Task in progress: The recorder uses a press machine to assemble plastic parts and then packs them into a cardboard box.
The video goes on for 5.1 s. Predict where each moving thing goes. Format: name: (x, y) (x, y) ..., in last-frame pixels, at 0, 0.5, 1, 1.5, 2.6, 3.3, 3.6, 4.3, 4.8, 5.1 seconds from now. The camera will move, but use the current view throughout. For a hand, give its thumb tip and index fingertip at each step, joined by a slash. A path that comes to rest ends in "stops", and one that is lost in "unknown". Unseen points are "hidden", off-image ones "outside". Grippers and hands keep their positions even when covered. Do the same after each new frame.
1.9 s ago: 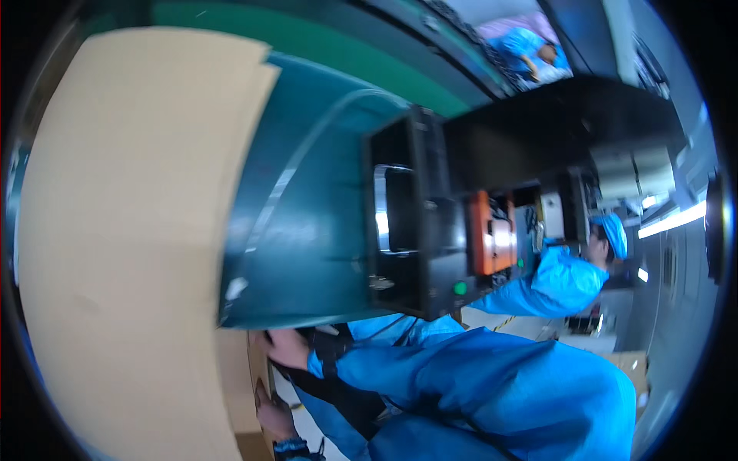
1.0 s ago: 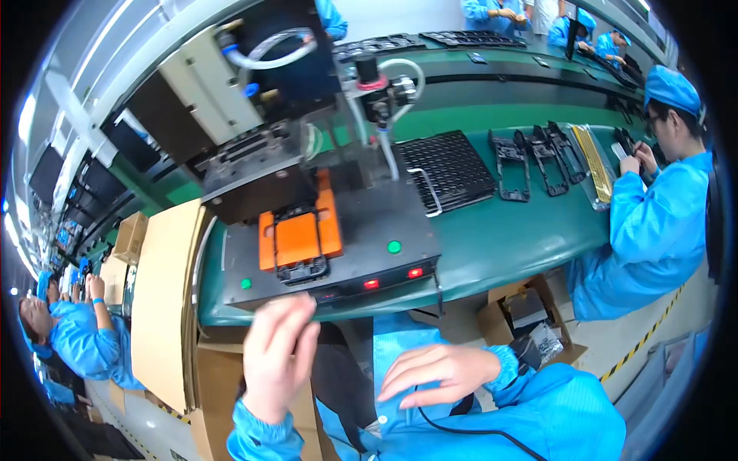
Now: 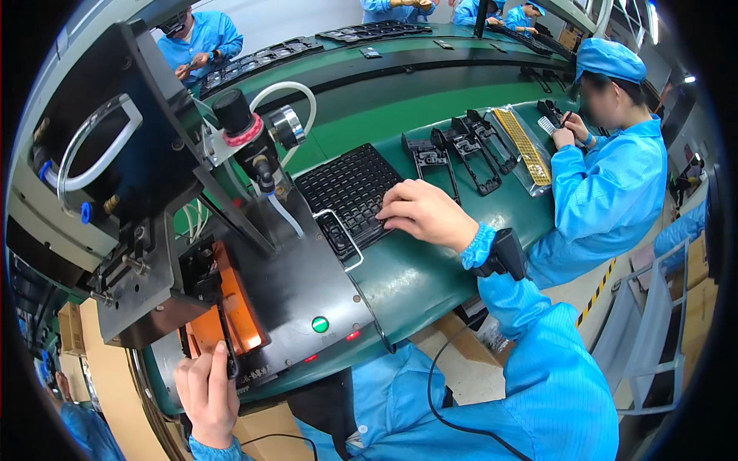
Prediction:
black plastic housing frame: (210, 334) (202, 331) (199, 329) (204, 332) (200, 325) (191, 315) (206, 332) outside (266, 417) (274, 413)
black plastic grid tray: (349, 194) (353, 194) (348, 189) (343, 188) (519, 196) (484, 314) stops
left hand: (222, 373)/(216, 345) (215, 370)/(208, 345) (210, 366)/(204, 343) (218, 366)/(209, 344) (218, 361)/(209, 343) (203, 363)/(204, 337) (227, 373)/(229, 354) outside (245, 424)/(251, 424) (275, 419)/(259, 423)
right hand: (389, 228)/(385, 218) (382, 217)/(382, 210) (378, 203)/(377, 197) (381, 211)/(379, 209) (546, 238)/(538, 219) (481, 328)/(489, 319) (457, 343)/(460, 339) (432, 345)/(427, 339) (465, 346)/(468, 334) (466, 364)/(466, 354)

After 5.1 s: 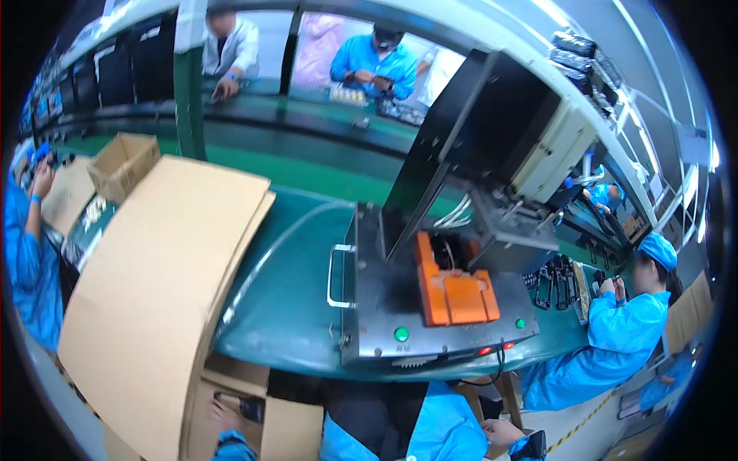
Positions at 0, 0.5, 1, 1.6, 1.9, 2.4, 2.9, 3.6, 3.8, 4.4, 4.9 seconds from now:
left hand: (235, 411)/(212, 404) (254, 406)/(246, 396) (260, 427)/(238, 413) (358, 403)/(363, 394) (377, 407)/(384, 398) (374, 407)/(378, 396) (377, 399)/(376, 392) (399, 399)/(396, 392) (400, 399)/(397, 392) (390, 401)/(387, 395) (385, 402)/(382, 396)
right hand: (480, 432)/(479, 427) (494, 399)/(491, 390) (529, 360)/(525, 350) (517, 287)/(518, 280) (519, 285)/(523, 271) (515, 285)/(519, 274) (533, 297)/(532, 291) (523, 293)/(522, 291) (532, 282)/(531, 281) (538, 272)/(538, 272) (536, 273)/(537, 274)

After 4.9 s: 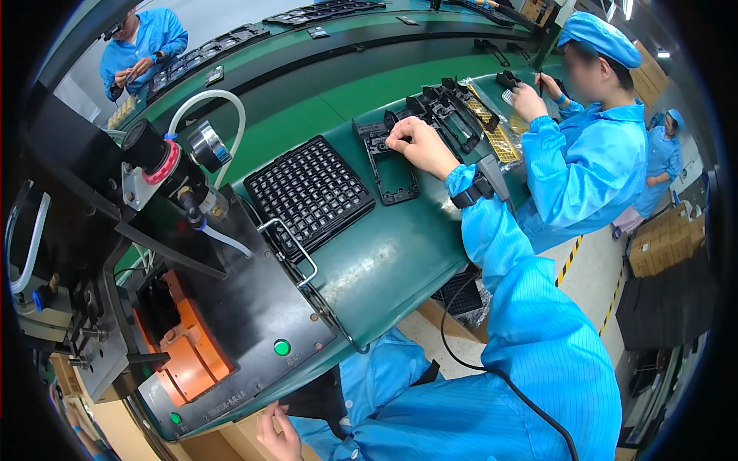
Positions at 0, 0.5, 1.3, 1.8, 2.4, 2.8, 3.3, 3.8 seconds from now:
black plastic housing frame: (387, 161) (387, 161) (399, 164) (334, 364) (173, 419) (167, 388) (193, 383) (187, 364)
left hand: (279, 411)/(277, 404) (279, 410)/(276, 403) (272, 423)/(269, 414) (237, 446)/(236, 442) (198, 438)/(193, 435) (183, 398)/(171, 389) (193, 383)/(167, 358) (204, 427)/(171, 400)
right hand: (389, 143)/(394, 141) (387, 143)/(387, 138) (397, 216)/(396, 200) (393, 417)/(383, 401) (227, 424)/(202, 412) (209, 407)/(191, 387) (220, 403)/(198, 353) (304, 368)/(282, 332)

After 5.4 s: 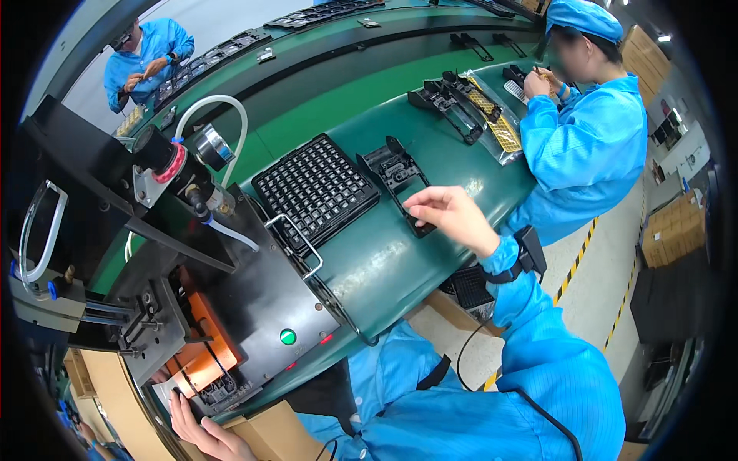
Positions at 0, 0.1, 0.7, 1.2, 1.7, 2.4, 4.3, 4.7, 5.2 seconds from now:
black plastic housing frame: (198, 357) (198, 357) (198, 357) (198, 357) (198, 357) (198, 357) (275, 455) (292, 455) hidden
black plastic housing frame: (402, 184) (398, 187) (398, 187) (398, 187) (398, 187) (398, 187) (205, 400) (209, 384) (210, 370)
left hand: (203, 418)/(183, 396) (202, 416)/(182, 396) (198, 420)/(178, 398) (195, 420)/(174, 399) (196, 419)/(175, 399) (195, 425)/(177, 406) outside outside/(284, 460) (284, 457)/(281, 453)
right hand: (414, 209)/(407, 204) (416, 202)/(409, 197) (416, 177)/(415, 170) (412, 169)/(409, 168) (410, 168)/(407, 167) (416, 204)/(414, 192) (269, 419)/(250, 411) (257, 403)/(249, 393) (250, 390)/(244, 381)

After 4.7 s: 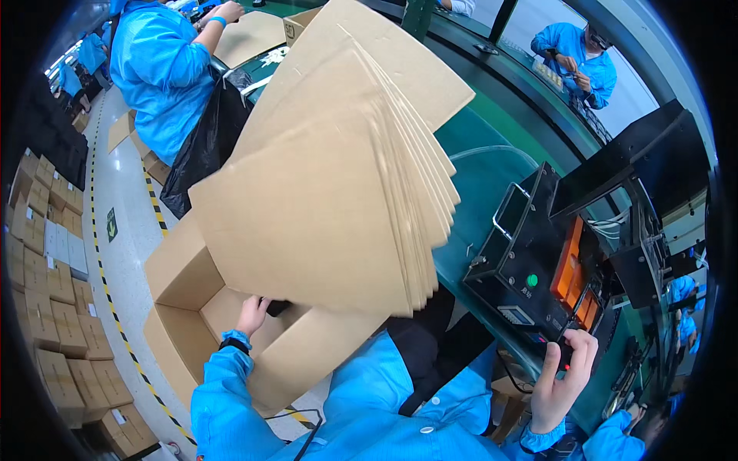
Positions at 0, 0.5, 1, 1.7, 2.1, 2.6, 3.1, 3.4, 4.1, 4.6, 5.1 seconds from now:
black plastic housing frame: (582, 309) (581, 301) (580, 301) (578, 291) (587, 286) stops
stack of cardboard sheets: (334, 184) (334, 184) (334, 184) (334, 184) (334, 184) (334, 184) (334, 184) (334, 184) (312, 217) (328, 190) (336, 177)
right hand: (558, 346)/(567, 339) (557, 334)/(566, 329) (554, 333)/(565, 321) (562, 325)/(570, 315) (567, 325)/(577, 314) (546, 316)/(564, 298) (526, 327)/(564, 295) (385, 373)/(437, 323) (400, 323)/(418, 309) (415, 292)/(443, 271) (398, 242)/(468, 205)

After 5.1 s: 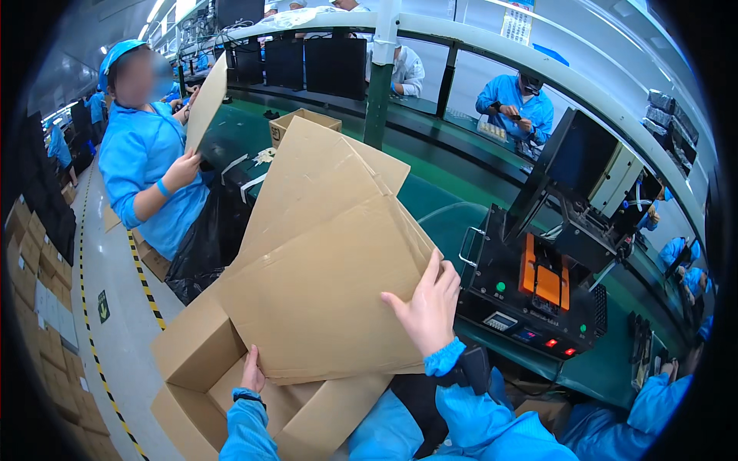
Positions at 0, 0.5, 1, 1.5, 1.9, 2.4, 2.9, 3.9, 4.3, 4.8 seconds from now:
stack of cardboard sheets: (329, 259) (292, 236) (307, 261) (290, 270) (304, 188) stops
open cardboard box: (254, 390) (254, 390) (254, 390) (254, 390) (254, 390) (254, 390) (292, 369) (385, 358) stops
left hand: (252, 346)/(261, 342) (248, 337)/(259, 332) (217, 350)/(225, 345) (154, 332)/(170, 318) (105, 304)/(144, 274) (320, 392)/(301, 376) (329, 426)/(320, 411) (476, 318)/(479, 294) (489, 305)/(483, 278) (491, 325)/(499, 315)
right hand: (392, 294)/(439, 252) (364, 196)/(384, 169) (403, 128)/(397, 138) (340, 369)/(342, 349) (356, 269)/(353, 230) (385, 375)/(379, 367) (378, 389)/(374, 363) (565, 355)/(580, 329) (560, 356)/(574, 328) (601, 326)/(601, 324)

